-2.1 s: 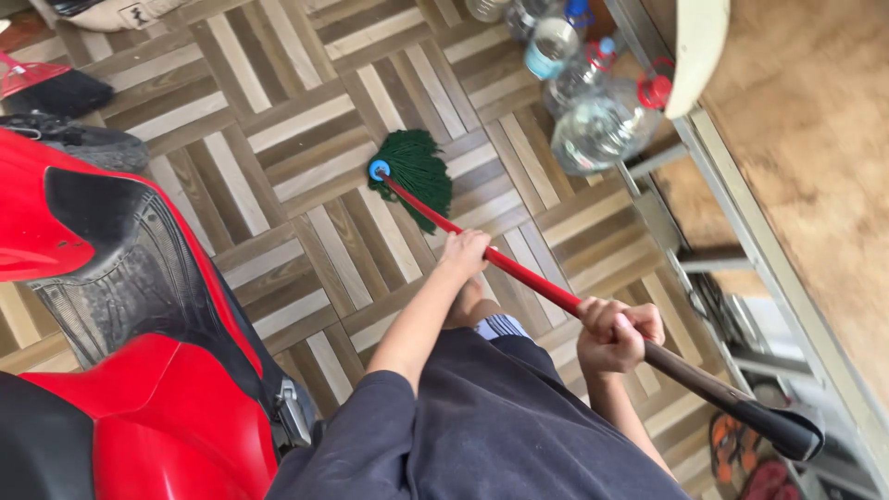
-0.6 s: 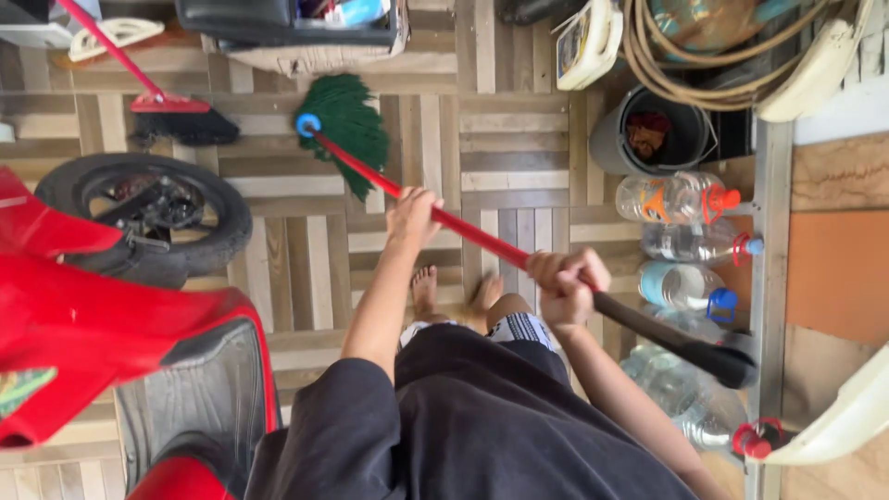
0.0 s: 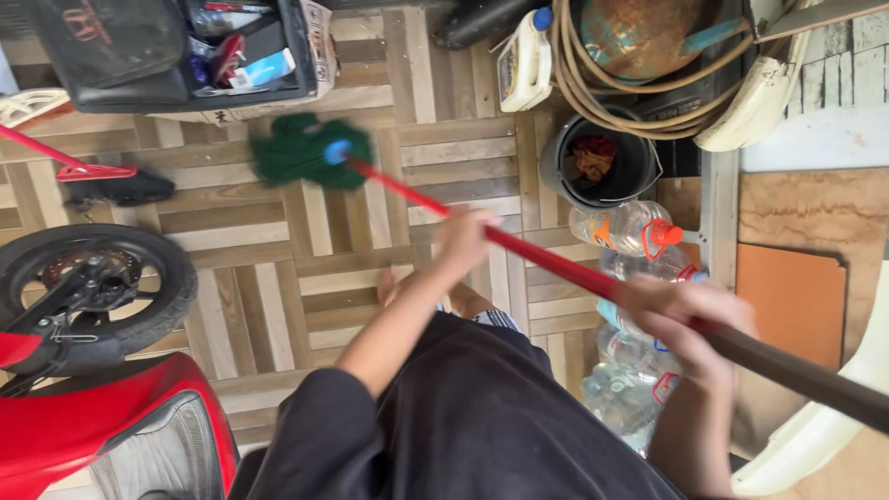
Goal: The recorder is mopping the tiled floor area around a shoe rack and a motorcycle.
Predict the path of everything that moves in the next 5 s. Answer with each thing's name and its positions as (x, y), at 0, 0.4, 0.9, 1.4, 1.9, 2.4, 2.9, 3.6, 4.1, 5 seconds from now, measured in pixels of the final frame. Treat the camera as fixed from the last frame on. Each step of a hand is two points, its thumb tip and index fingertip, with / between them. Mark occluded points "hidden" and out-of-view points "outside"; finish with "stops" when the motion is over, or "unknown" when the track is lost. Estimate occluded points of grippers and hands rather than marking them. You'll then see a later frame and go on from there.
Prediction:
green string mop with red handle: (433, 207) (550, 162) (452, 86) (588, 207) (465, 207) (257, 243) (573, 301) (368, 318) (278, 339) (562, 393)
left hand: (493, 233)/(498, 225) (605, 213)/(592, 215) (484, 158)/(486, 153) (633, 270)/(626, 269) (529, 244)/(530, 243) (328, 245)/(325, 256) (619, 345)/(625, 337) (445, 332)/(442, 335) (344, 325)/(339, 332) (616, 416)/(609, 411)
right hand: (657, 325)/(669, 333) (839, 347)/(837, 344) (620, 222)/(627, 231) (872, 422)/(855, 448) (746, 345)/(744, 366) (380, 333)/(399, 340) outside (590, 463)/(590, 472) (405, 459)/(421, 464) outside

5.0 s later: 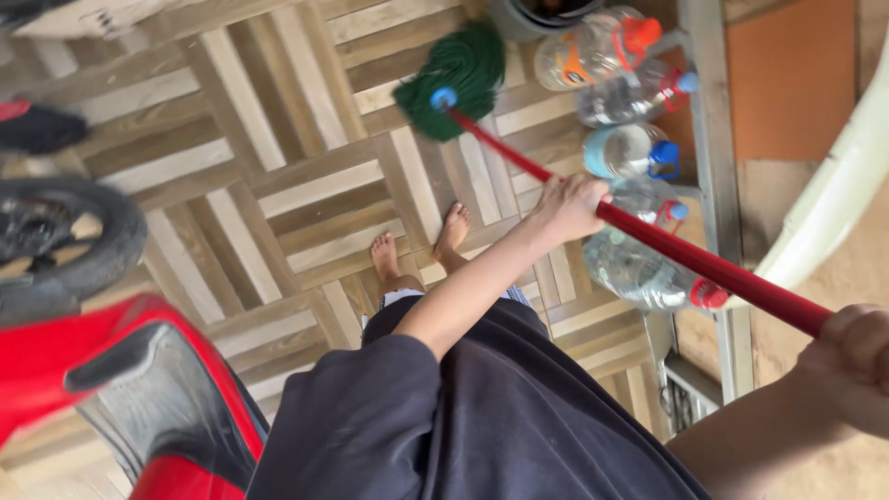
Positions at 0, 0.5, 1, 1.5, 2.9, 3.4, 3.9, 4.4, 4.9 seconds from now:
green string mop with red handle: (536, 171) (182, 312) (403, 290) (651, 267) (416, 349) (649, 316) (462, 370) (281, 499) (569, 461)
left hand: (606, 202)/(599, 201) (283, 282)/(280, 280) (476, 295)/(473, 288) (684, 293)/(672, 293) (482, 340)/(481, 337) (684, 334)/(687, 336) (525, 385)/(527, 380) (335, 426)/(339, 425) (618, 465)/(613, 466)
right hand: outside/(876, 378) (320, 377)/(341, 377) (678, 443)/(663, 439) outside (660, 486)/(660, 484) outside unknown

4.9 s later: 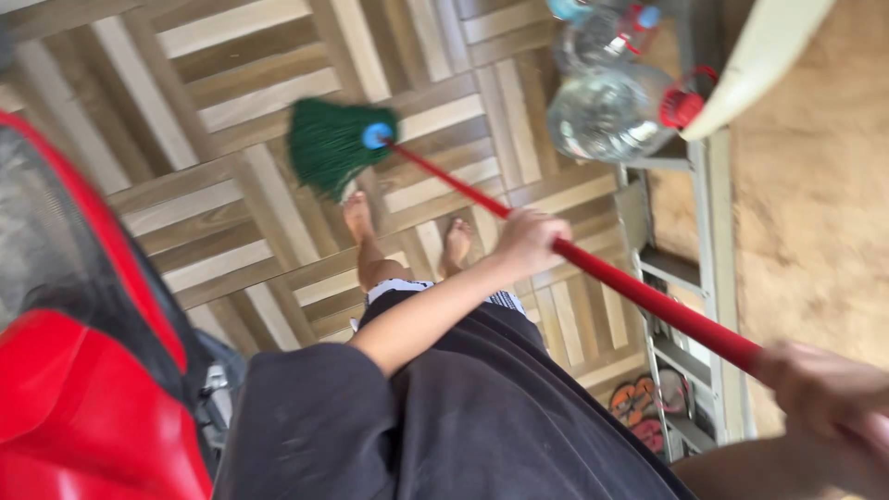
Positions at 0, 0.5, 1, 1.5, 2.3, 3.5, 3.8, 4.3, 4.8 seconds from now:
green string mop with red handle: (496, 208) (607, 203) (301, 339) (303, 359) (661, 212) (384, 449) (310, 476) (609, 421) (705, 414)
left hand: (567, 248)/(560, 247) (638, 238)/(642, 240) (393, 309)/(388, 310) (381, 316)/(381, 318) (649, 249)/(657, 235) (457, 408)/(450, 406) (367, 408)/(365, 411) (651, 440)/(645, 436) (710, 417)/(711, 416)
right hand: (822, 417)/(831, 424) (856, 427)/(875, 456) (508, 436)/(516, 442) (484, 451)/(506, 452) (855, 429)/(852, 431) outside outside outside outside

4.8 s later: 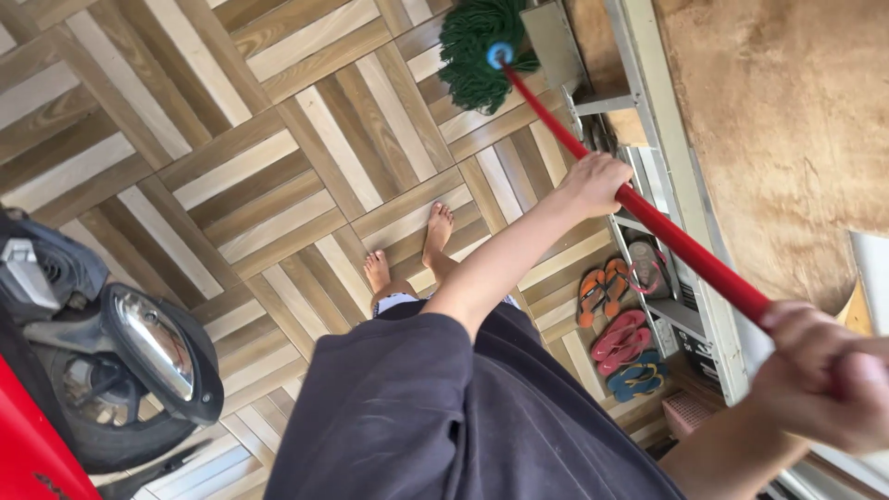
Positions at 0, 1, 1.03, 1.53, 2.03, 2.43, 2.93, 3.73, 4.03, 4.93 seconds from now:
green string mop with red handle: (574, 146) (288, 362) (311, 356) (650, 284) (560, 301) (275, 371) (209, 464) (585, 400) (612, 402) outside
left hand: (617, 194)/(617, 192) (369, 328)/(367, 327) (394, 328)/(391, 325) (680, 320)/(686, 318) (615, 314)/(616, 307) (371, 326)/(363, 322) (311, 399)/(304, 391) (618, 431)/(623, 428) (632, 403)/(639, 402) outside
right hand: (878, 384)/(833, 385) (467, 456)/(483, 461) (507, 460)/(519, 465) outside outside (486, 496)/(492, 498) outside outside outside outside

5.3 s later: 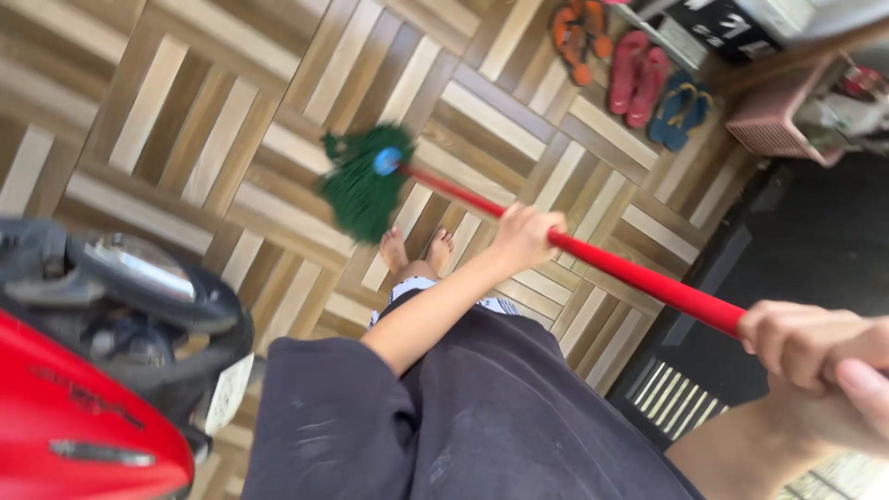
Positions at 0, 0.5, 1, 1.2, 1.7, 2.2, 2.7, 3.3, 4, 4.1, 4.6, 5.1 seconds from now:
green string mop with red handle: (490, 208) (537, 161) (414, 321) (391, 402) outside outside outside outside outside outside outside outside
left hand: (553, 236)/(554, 236) (555, 207)/(556, 199) (448, 335)/(449, 330) (431, 396)/(427, 395) outside outside outside outside outside outside outside outside
right hand: (815, 365)/(833, 379) (616, 324)/(615, 339) outside outside outside outside outside outside outside outside outside outside

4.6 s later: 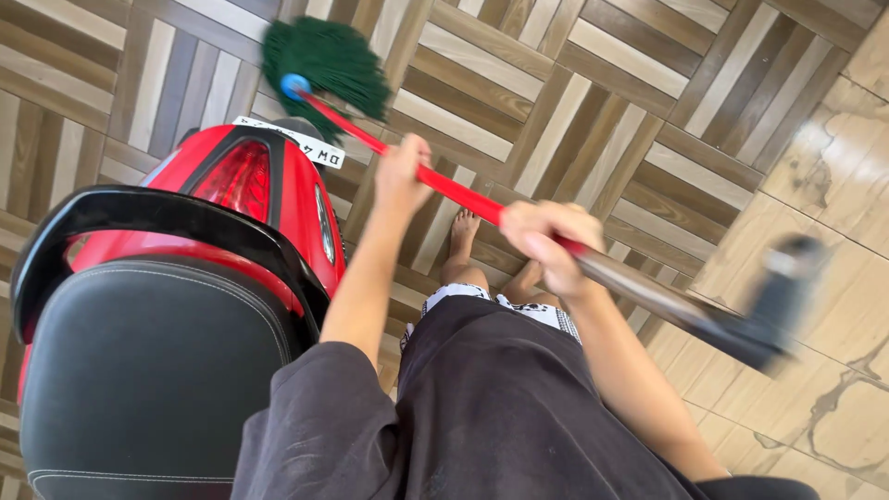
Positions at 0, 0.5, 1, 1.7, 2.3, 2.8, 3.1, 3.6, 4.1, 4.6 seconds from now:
green string mop with red handle: (374, 143) (568, 267) (776, 441) (569, 368) (414, 339) outside outside (607, 475) (415, 421) outside
left hand: (429, 163)/(428, 155) (592, 306)/(596, 299) (761, 482)/(766, 482) (604, 397)/(607, 383) (447, 321)/(450, 323) outside outside (637, 492)/(642, 487) (447, 386)/(451, 388) outside
right hand: (536, 242)/(542, 252) (819, 480)/(796, 484) outside outside (527, 494)/(536, 494) outside outside outside outside outside

